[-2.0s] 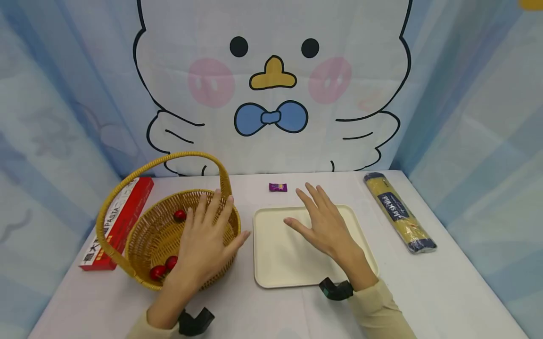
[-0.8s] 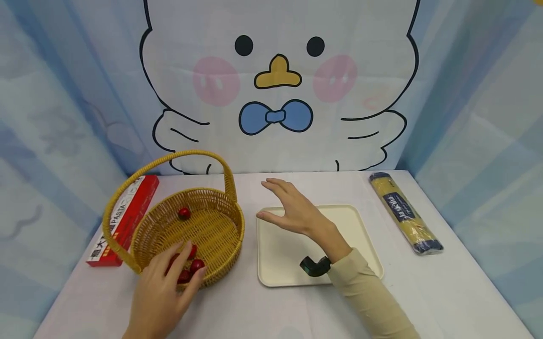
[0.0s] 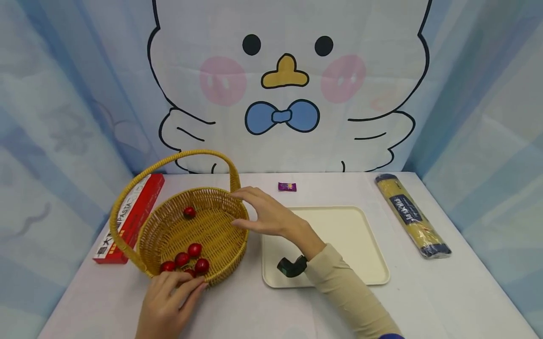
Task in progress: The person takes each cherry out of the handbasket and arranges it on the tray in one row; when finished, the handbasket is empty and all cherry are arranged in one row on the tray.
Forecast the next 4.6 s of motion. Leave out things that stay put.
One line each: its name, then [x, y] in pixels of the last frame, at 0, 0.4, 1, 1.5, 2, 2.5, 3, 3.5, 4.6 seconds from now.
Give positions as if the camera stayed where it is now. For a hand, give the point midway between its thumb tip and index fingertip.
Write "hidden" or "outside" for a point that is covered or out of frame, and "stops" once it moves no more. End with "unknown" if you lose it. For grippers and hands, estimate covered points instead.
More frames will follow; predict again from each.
red cherry: [202, 266] [202, 266] [202, 266] [199, 268] [202, 261] [213, 238] [239, 225] [259, 211] [270, 220]
right hand: [234, 209] [215, 222] [200, 249] [201, 267] [203, 264] [213, 241] [237, 226] [259, 214] [270, 222]

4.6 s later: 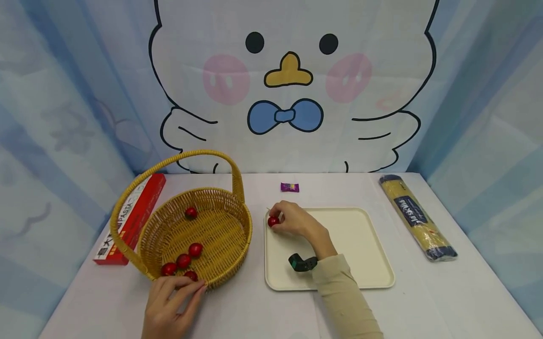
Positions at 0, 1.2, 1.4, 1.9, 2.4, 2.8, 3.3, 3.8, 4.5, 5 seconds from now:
red cherry: [195, 250] [195, 250] [195, 250] [195, 250] [195, 250] [195, 253] [196, 250] [204, 238] [245, 221] [270, 215]
right hand: [273, 223] [254, 213] [238, 217] [210, 232] [196, 244] [195, 253] [196, 252] [204, 239] [242, 225] [269, 217]

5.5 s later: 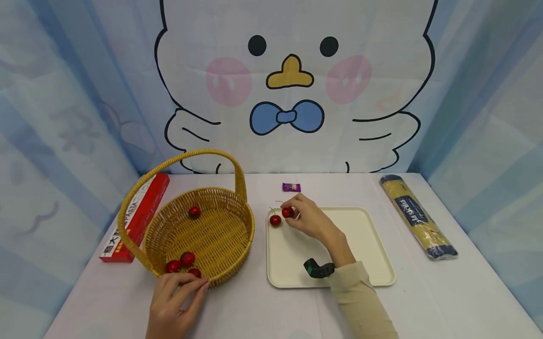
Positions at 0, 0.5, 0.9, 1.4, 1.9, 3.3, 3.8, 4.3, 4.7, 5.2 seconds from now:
right hand: [286, 214] [290, 217] [288, 218] [290, 214] [280, 209] [207, 230] [196, 248] [194, 262] [195, 265] [193, 254]

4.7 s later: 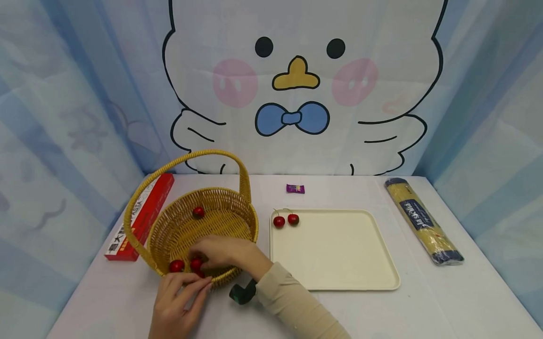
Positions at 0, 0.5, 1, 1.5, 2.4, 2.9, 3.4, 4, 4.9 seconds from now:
red cherry: [196, 265] [196, 252] [212, 234] [242, 226] [294, 209] [308, 213] [308, 218] stops
right hand: [198, 265] [197, 254] [211, 236] [239, 230] [293, 212] [307, 214] [307, 217] [308, 216] [272, 206]

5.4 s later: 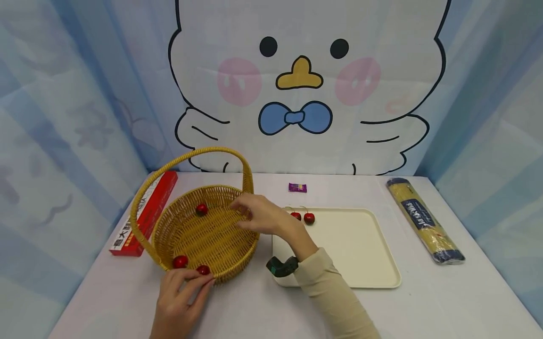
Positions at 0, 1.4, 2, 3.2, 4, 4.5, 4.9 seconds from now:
red cherry: [203, 270] [202, 270] [212, 257] [256, 222] [311, 212] [322, 213] [324, 217]
right hand: [236, 217] [203, 271] [215, 259] [257, 223] [307, 214] [321, 213] [322, 216]

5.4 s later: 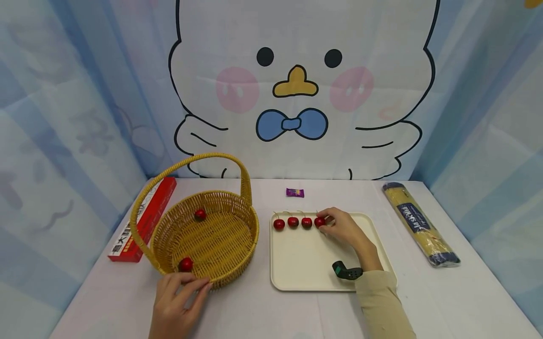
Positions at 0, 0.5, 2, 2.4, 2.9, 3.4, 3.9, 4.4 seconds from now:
red cherry: [186, 265] [186, 265] [186, 265] [186, 265] [186, 265] [186, 268] [192, 266] [207, 249]
right hand: [320, 221] [322, 216] [223, 232] [207, 247] [192, 264] [191, 275] [193, 271] [210, 250]

